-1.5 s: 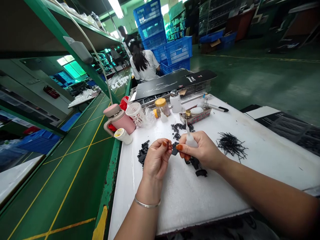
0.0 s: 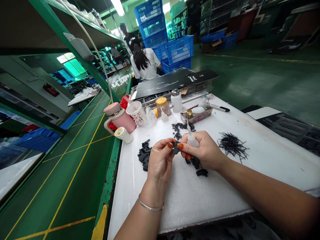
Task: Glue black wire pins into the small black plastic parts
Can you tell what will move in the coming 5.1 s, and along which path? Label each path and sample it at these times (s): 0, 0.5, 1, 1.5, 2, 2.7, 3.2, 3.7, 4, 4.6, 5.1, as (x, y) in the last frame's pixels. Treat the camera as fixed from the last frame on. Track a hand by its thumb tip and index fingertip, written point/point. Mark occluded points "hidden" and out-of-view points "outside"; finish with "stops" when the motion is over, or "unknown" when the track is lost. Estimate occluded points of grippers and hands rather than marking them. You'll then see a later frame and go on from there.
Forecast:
small white glue bottle: (192, 140) (193, 139) (193, 143) (193, 144) (191, 146) (191, 143) (190, 147) (189, 142) (187, 142) (187, 141) (188, 144)
small black plastic part: (176, 148) (177, 149) (177, 153) (177, 153) (178, 159) (176, 153) (176, 157) (175, 150) (175, 150) (174, 149) (181, 152)
left hand: (173, 143)/(171, 142) (177, 146)/(172, 144) (171, 147)/(172, 147) (174, 147)/(171, 147) (176, 153)/(173, 153) (173, 147)/(171, 148) (173, 151)/(172, 152) (172, 145)/(173, 145) (173, 144)/(173, 145) (173, 144)/(174, 145) (168, 139)/(170, 142)
right hand: (176, 147)/(183, 153) (178, 147)/(184, 153) (178, 154)/(185, 156) (178, 154)/(185, 156) (178, 160)/(184, 160) (177, 154)/(182, 156) (175, 158)/(181, 159) (175, 149)/(182, 153) (174, 148)/(180, 151) (173, 149)/(180, 151) (184, 153)/(188, 154)

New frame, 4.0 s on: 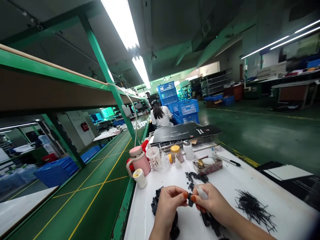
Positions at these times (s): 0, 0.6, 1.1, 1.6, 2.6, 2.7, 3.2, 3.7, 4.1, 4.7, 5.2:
small white glue bottle: (202, 193) (201, 192) (203, 197) (207, 198) (242, 199) (243, 200) (242, 190) (228, 182) (196, 179) (202, 188) (200, 195)
small black plastic part: (190, 200) (190, 199) (197, 205) hidden hidden hidden hidden hidden hidden hidden hidden
small black plastic part: hidden hidden hidden hidden hidden hidden (169, 201) (171, 184) (177, 192) (185, 197) (186, 198)
left hand: (188, 192)/(189, 195) (189, 192)/(189, 195) (184, 187)/(186, 191) (174, 182)/(174, 184) (173, 219)/(173, 215) (173, 216)/(173, 215) (171, 202)/(169, 202) (175, 188)/(175, 183) (178, 192)/(178, 188) (186, 197)/(186, 195) (187, 198)/(187, 197)
right hand: (189, 197)/(196, 204) (189, 198)/(196, 203) (200, 206)/(204, 209) (209, 204)/(213, 206) (245, 208)/(241, 205) (242, 205)/(238, 202) (237, 196)/(241, 198) (222, 186)/(223, 189) (184, 186)/(187, 187) (188, 188)/(189, 191) (189, 193)/(188, 195)

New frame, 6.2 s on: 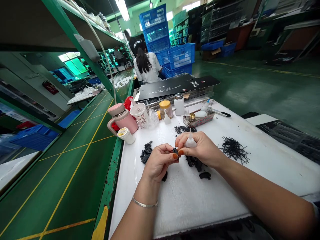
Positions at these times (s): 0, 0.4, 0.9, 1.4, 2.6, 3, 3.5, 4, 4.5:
small white glue bottle: (190, 142) (193, 127) (201, 129) (199, 133) (190, 142) (189, 143) (204, 127) (202, 127) (201, 131)
small black plastic part: (175, 152) (172, 146) (171, 147) (171, 148) (174, 147) (178, 146) (189, 133) (188, 133) (187, 137)
left hand: (179, 155)/(174, 153) (177, 149)/(176, 146) (176, 149)/(174, 146) (175, 150)/(174, 148) (178, 151)/(171, 137) (181, 151)/(174, 138) (170, 141)/(167, 134) (180, 142)/(184, 144) (175, 136)/(175, 138)
right hand: (178, 151)/(181, 151) (189, 128)/(184, 119) (193, 132)/(195, 130) (189, 135)/(192, 134) (177, 149)/(179, 145) (180, 145)/(185, 150) (190, 129)/(194, 136) (191, 129)/(195, 136) (187, 133)/(192, 140)

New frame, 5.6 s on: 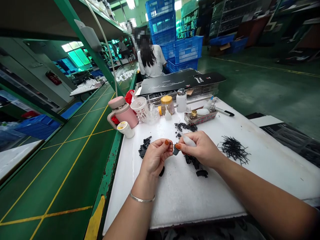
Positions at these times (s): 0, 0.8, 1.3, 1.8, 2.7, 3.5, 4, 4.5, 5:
small white glue bottle: (189, 141) (188, 142) (189, 145) (189, 145) (215, 130) (224, 142) (202, 129) (188, 141) (188, 145)
small black plastic part: (176, 150) (176, 151) (177, 158) (179, 160) hidden hidden hidden hidden hidden
small black plastic part: hidden hidden hidden hidden (158, 154) (161, 141) (166, 142) (167, 142) (169, 143)
left hand: (171, 141)/(172, 143) (172, 142)/(173, 146) (172, 149)/(174, 152) (174, 151)/(176, 154) (158, 155)/(161, 152) (162, 140)/(164, 136) (167, 145)/(167, 137) (165, 139)/(170, 141) (177, 144)/(181, 152)
right hand: (175, 147)/(183, 152) (174, 148)/(182, 153) (176, 156)/(181, 157) (177, 159)/(185, 159) (205, 137)/(211, 139) (225, 145)/(219, 146) (190, 135)/(190, 137) (174, 152)/(176, 150) (174, 159)/(176, 156)

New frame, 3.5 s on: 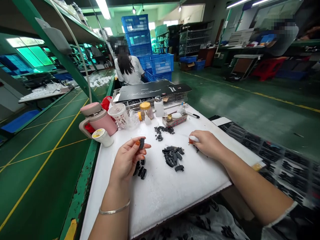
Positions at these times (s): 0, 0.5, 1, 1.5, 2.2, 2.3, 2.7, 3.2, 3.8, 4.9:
small white glue bottle: (194, 139) (174, 129) (164, 139) (164, 142) (165, 142) (169, 138) (171, 137) (166, 146) (167, 139) (173, 124)
small black plastic part: (142, 143) (146, 143) (147, 144) (149, 144) (152, 145) (152, 145) (151, 147) (153, 148) (153, 148) (149, 145)
thin black wire pin: hidden hidden (151, 151) hidden hidden hidden (155, 142) hidden hidden hidden
left hand: (142, 142)/(144, 138) (146, 146)/(146, 139) (144, 141)/(150, 142) (155, 143)/(160, 151) (159, 147)/(160, 147) (156, 146)/(156, 143) (153, 148)/(151, 142) (156, 150)/(154, 146) (155, 148)/(153, 147) (151, 147)/(144, 136)
right hand: (195, 141)/(191, 142) (165, 135)/(166, 136) (152, 150)/(154, 149) (152, 156)/(155, 154) (152, 153)/(154, 151) (154, 146)/(157, 144) (157, 140)/(160, 143) (159, 144)/(157, 147) (154, 146)/(159, 146) (168, 127)/(169, 126)

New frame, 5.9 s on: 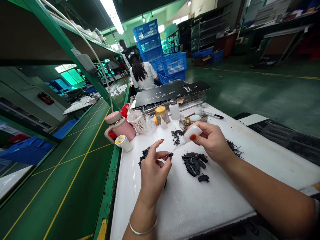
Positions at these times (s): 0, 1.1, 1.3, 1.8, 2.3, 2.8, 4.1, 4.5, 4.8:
small white glue bottle: (193, 133) (192, 136) (206, 122) (199, 126) (196, 129) (194, 145) (195, 151) (194, 151) (192, 150)
small black plastic part: (170, 155) (179, 142) (192, 128) (185, 131) (184, 135) (180, 155) (179, 161) stops
left hand: (171, 157)/(163, 141) (171, 153)/(159, 138) (156, 147)/(150, 139) (171, 140)/(175, 140) (172, 143)/(172, 143) (172, 150)/(169, 149) (174, 156)/(172, 156) stops
right hand: (188, 134)/(189, 135) (180, 141)/(184, 144) (192, 124)/(196, 128) (188, 128)/(191, 132) (184, 133)/(188, 137) (182, 156)/(188, 156) (181, 160)/(186, 163) (180, 161)/(186, 163) (178, 159)/(186, 163)

